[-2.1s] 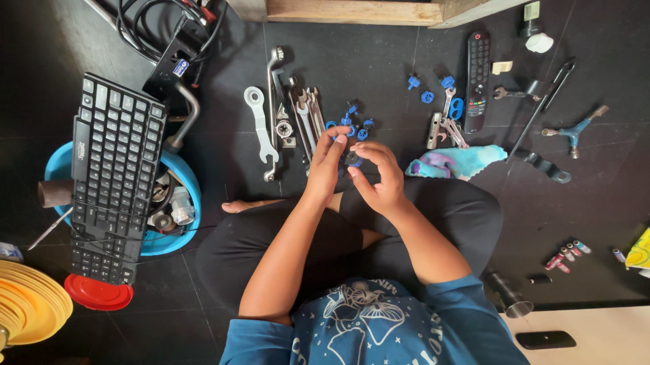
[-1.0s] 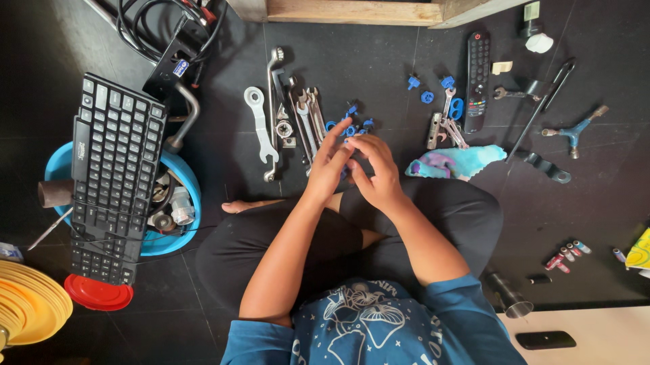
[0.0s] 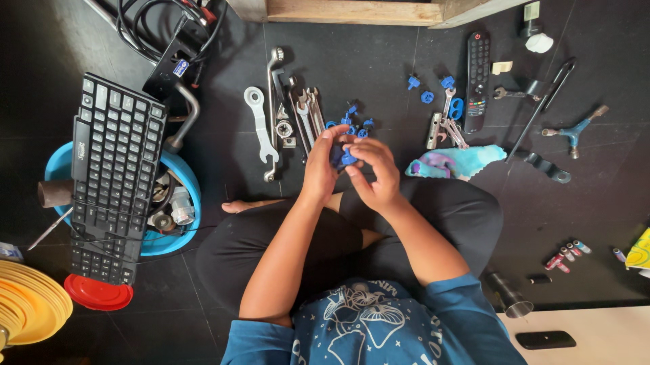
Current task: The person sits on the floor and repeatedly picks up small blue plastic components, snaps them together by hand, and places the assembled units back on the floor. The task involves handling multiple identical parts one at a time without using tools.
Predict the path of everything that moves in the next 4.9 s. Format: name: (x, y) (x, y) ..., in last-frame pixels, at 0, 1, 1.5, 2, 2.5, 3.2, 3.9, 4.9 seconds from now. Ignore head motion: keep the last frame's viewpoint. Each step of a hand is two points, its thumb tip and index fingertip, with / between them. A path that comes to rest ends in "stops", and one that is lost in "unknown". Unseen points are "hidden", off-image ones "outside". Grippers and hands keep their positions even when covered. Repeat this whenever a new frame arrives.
small blue plastic fitting: (347, 158) (348, 146) (356, 143) (357, 138) (355, 141) (352, 143) (352, 141) (359, 145)
left hand: (326, 133)/(346, 129) (333, 133)/(353, 136) (344, 141)/(360, 135) (350, 142)/(352, 141) (349, 142)/(350, 145) (345, 140)/(346, 157) (349, 141)/(351, 140) (362, 153)/(356, 137)
right hand: (348, 166)/(354, 152) (354, 151)/(355, 144) (360, 152)/(366, 146) (366, 146)/(368, 135) (366, 143)/(361, 132) (357, 154)/(358, 131) (356, 159)/(357, 131) (369, 152)/(368, 137)

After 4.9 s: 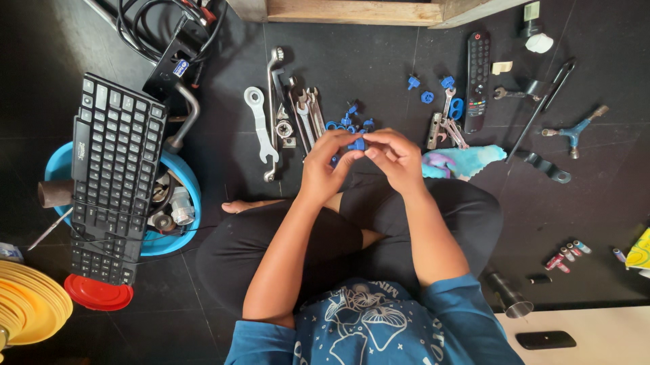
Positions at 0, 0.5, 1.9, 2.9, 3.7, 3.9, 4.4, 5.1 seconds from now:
small blue plastic fitting: (359, 145) (360, 143) (356, 145) (398, 122) stops
small blue plastic fitting: hidden hidden hidden (327, 138) (358, 142) (363, 144) (371, 146) (373, 148)
left hand: (361, 153)/(356, 136) (362, 151)/(358, 134) (357, 151)/(353, 142) (333, 137)/(337, 130) (359, 148)/(356, 139) (362, 149)/(360, 137) (371, 163)/(365, 135) (370, 161)/(367, 139)
right hand: (369, 151)/(368, 136) (368, 145)/(369, 128) (360, 159)/(370, 134) (395, 121)/(401, 107) (362, 160)/(364, 139) (370, 154)/(367, 140) (377, 151)/(373, 139) (380, 153)/(375, 141)

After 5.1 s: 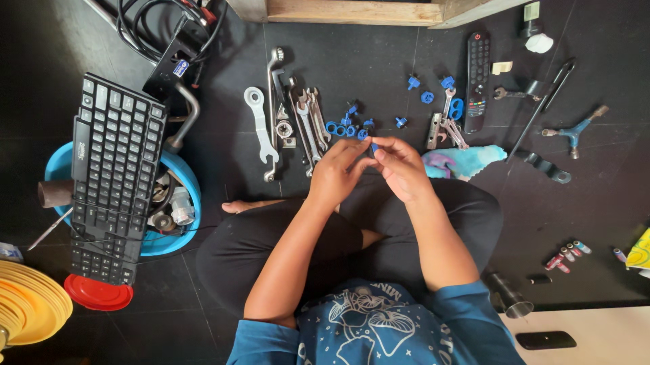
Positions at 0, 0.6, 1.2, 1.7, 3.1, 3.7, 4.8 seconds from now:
small blue plastic fitting: (374, 148) (368, 150) (369, 149) (367, 147) (352, 136) (345, 137) (353, 137)
left hand: (371, 161)/(368, 139) (361, 151)/(361, 142) (365, 155)/(364, 142) (361, 151)/(361, 137) (348, 138)/(349, 128) (335, 132)/(340, 142) (346, 141)/(346, 133)
right hand: (381, 154)/(376, 141) (371, 160)/(369, 145) (374, 150)/(367, 141) (368, 158)/(368, 139) (354, 147)/(356, 129) (341, 146)/(348, 134) (350, 145)/(354, 128)

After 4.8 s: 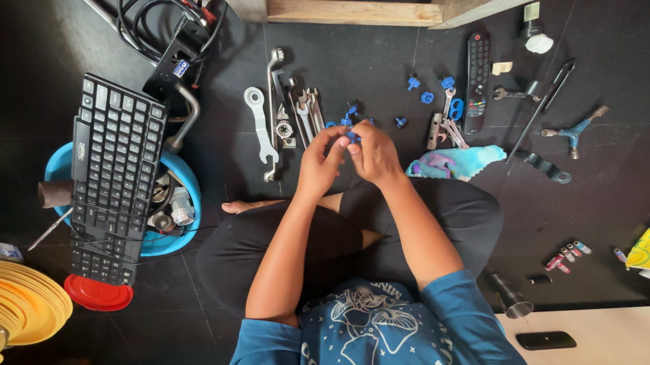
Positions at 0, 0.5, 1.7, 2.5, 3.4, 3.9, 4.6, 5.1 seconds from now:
small blue plastic fitting: (352, 137) (355, 137) (382, 116) (381, 108) stops
small blue plastic fitting: hidden hidden hidden (333, 140) (352, 141) stops
left hand: (345, 140)/(346, 132) (352, 152)/(347, 131) (338, 148)/(334, 119) (338, 139)/(336, 132) (354, 146)/(354, 134) (353, 145)/(354, 140) stops
right hand: (350, 145)/(354, 128) (356, 145)/(356, 131) (376, 122)/(385, 115) (377, 129)/(390, 111) (355, 156)/(356, 128) stops

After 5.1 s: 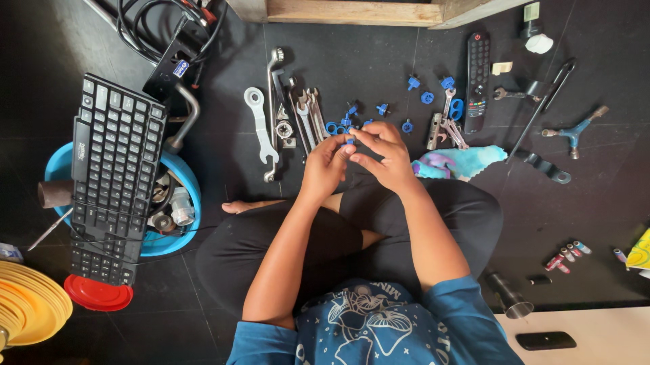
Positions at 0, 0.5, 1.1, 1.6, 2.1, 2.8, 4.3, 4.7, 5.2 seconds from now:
small blue plastic fitting: (350, 142) (343, 138) (341, 140) (349, 141) (356, 149) (352, 140) hidden (364, 134) (386, 128)
left hand: (353, 146)/(353, 140) (341, 136)/(348, 139) (349, 144)/(346, 138) (355, 147)/(345, 136) (357, 151)/(351, 145) (359, 149)/(348, 136) (339, 146)/(334, 153) (329, 134)/(334, 137) (323, 132)/(332, 129)
right hand: (352, 158)/(354, 132) (352, 158)/(350, 135) (352, 152)/(349, 136) (352, 158)/(357, 136) (362, 160)/(358, 145) (367, 144)/(364, 125) (350, 158)/(346, 151) (375, 131)/(365, 126) (387, 124)/(390, 109)

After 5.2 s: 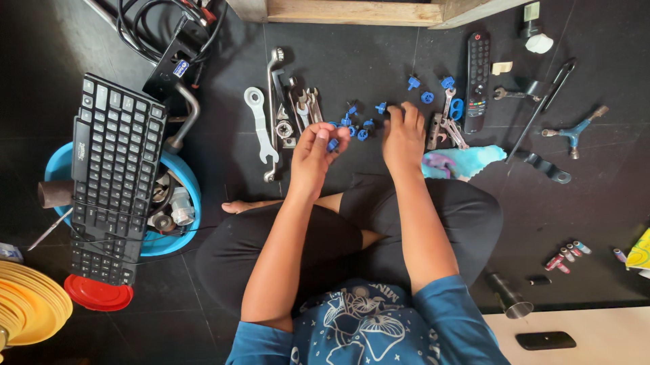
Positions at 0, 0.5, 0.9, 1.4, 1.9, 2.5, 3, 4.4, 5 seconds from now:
small blue plastic fitting: (386, 127) (409, 121) stops
small blue plastic fitting: (332, 145) (334, 132) (346, 130) (344, 130) (348, 133) (352, 132) (352, 137) stops
left hand: (324, 132)/(332, 128) (338, 134)/(334, 120) (342, 137)/(341, 124) (341, 136)/(338, 126) (344, 141)/(335, 116) (348, 144)/(343, 125) (350, 145)/(344, 126) (357, 151)/(351, 126) (356, 151)/(351, 126)
right hand: (387, 124)/(391, 108) (344, 148)/(343, 125) (350, 144)/(354, 124) (351, 142)/(352, 127) (353, 144)/(353, 130) (362, 146)/(360, 128) (357, 148)/(353, 135) (361, 143)/(353, 131) (360, 142)/(353, 130)

